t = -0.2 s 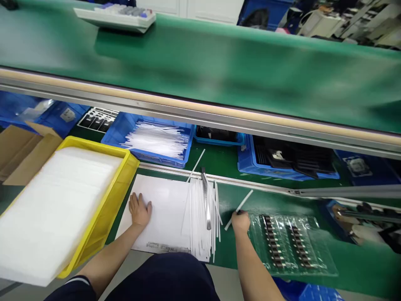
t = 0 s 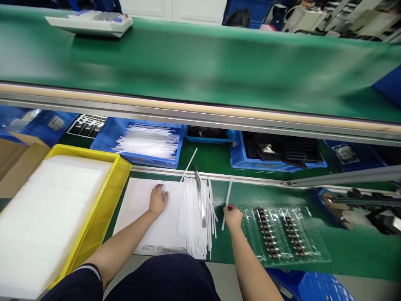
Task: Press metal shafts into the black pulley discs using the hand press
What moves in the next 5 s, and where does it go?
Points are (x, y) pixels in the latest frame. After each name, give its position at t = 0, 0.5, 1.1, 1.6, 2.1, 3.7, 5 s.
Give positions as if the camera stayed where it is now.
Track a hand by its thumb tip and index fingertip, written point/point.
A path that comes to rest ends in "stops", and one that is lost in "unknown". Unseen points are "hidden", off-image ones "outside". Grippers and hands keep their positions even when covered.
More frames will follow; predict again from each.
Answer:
bunch of white plastic strips: (198, 216) (198, 216) (198, 216) (197, 215) (198, 213) (224, 223) (171, 213)
left hand: (165, 193)/(163, 185) (181, 180)/(183, 176) (179, 230)/(180, 222) (200, 207)/(184, 200) (199, 209)/(186, 198) (184, 212)/(186, 200) (180, 218)/(178, 206)
right hand: (223, 205)/(226, 206) (211, 205)/(214, 203) (212, 209)/(217, 208) (203, 206)/(207, 206) (205, 208)/(208, 207) unknown

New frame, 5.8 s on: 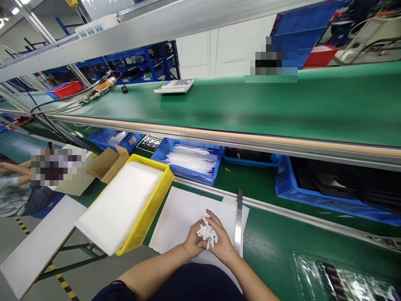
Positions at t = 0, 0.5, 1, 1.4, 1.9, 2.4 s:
bunch of white plastic strips: (207, 233) (208, 236) (198, 224) (204, 216) (192, 173) (175, 157)
left hand: (214, 238)/(212, 231) (212, 242)/(211, 230) (214, 229)/(213, 217) (214, 225)/(212, 219) (188, 214)/(195, 213) (150, 272)/(155, 277)
right hand: (200, 244)/(202, 218) (200, 244)/(203, 217) (200, 238)/(200, 216) (201, 240)/(209, 215) (207, 191)/(205, 183) (179, 164)/(184, 161)

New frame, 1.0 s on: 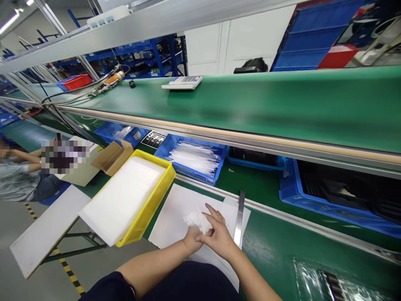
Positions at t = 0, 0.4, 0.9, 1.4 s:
bunch of white plastic strips: (199, 222) (205, 215) (195, 172) (179, 155)
left hand: (215, 228)/(213, 216) (214, 224)/(213, 219) (189, 212)/(196, 211) (148, 265)/(153, 270)
right hand: (200, 236)/(201, 214) (200, 238)/(210, 215) (209, 190)/(208, 182) (183, 162)/(187, 159)

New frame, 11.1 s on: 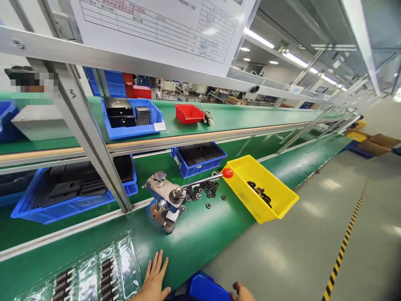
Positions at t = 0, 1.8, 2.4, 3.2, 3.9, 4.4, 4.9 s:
metal shaft with dark cylindrical body: hidden hidden hidden hidden (111, 260) (103, 258) (105, 266)
left hand: (165, 294)/(165, 258) (174, 275)/(167, 259) (172, 274)/(169, 258) (175, 271)/(173, 256) (113, 265)/(113, 255) (102, 269)/(104, 261) (108, 266)/(106, 266)

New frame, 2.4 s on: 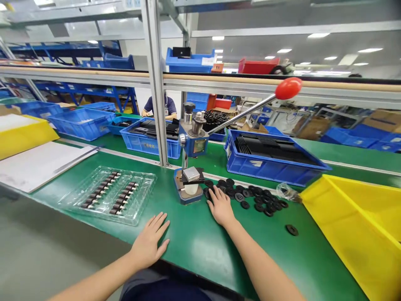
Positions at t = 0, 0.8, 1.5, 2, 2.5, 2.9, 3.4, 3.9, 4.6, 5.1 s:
black pulley disc: hidden (213, 207) (212, 209) (213, 206) (214, 206) (217, 202) (202, 208) (196, 209) (191, 211) (186, 206)
metal shaft with dark cylindrical body: hidden hidden (137, 184) (135, 181) (133, 185) (131, 176) (191, 212) (189, 212) (188, 214) (183, 209)
left hand: (166, 239)/(171, 222) (170, 239)/(175, 223) (136, 186)/(140, 183) (131, 186)/(134, 184) (134, 187)/(133, 185) (138, 180)/(134, 178) (197, 216)/(196, 213) (194, 214)/(194, 212) (193, 216)/(190, 218) (191, 210)/(189, 209)
right hand: (211, 200)/(211, 190) (215, 210)/(212, 202) (210, 212)/(213, 207) (210, 206)/(213, 199) (213, 204)/(213, 199) (217, 202)/(215, 200) (201, 210)/(200, 204) (198, 216)/(193, 203) (193, 224)/(190, 206) (198, 204)/(207, 190)

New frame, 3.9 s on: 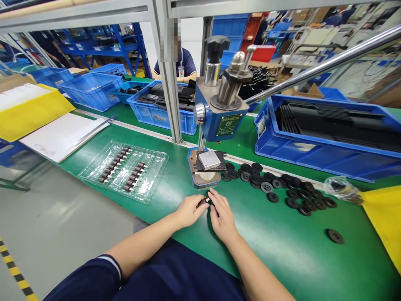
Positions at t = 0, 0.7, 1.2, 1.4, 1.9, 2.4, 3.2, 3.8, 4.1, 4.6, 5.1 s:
black pulley disc: (211, 200) (205, 201) (200, 194) (199, 193) (198, 192) (202, 198) (202, 205) (202, 205) (203, 206) (201, 209) (201, 209)
metal shaft with dark cylindrical body: (203, 201) (201, 202) (196, 197) (196, 196) (195, 195) (200, 201) (196, 208) (196, 206) (197, 207) stops
black pulley disc: hidden hidden (274, 198) (274, 198) (274, 198) (266, 200) (236, 207) (234, 207) (212, 208) (204, 210) (203, 211)
left hand: (208, 205)/(209, 201) (207, 206)/(203, 206) (205, 200)/(203, 197) (204, 198)/(202, 196) (205, 198)/(202, 194) (206, 204)/(205, 199) (206, 213)/(204, 211) (204, 211)/(204, 205) (204, 211)/(207, 205) (204, 213)/(209, 207) (204, 212)/(210, 207)
right hand: (212, 208)/(209, 194) (207, 215)/(204, 196) (214, 194)/(227, 179) (206, 186)/(223, 170) (203, 188)/(221, 173) (268, 204)/(266, 197) (231, 209)/(238, 202) (228, 207)/(234, 201) (209, 214)/(212, 201) (202, 216)/(205, 203) (201, 216)/(203, 204)

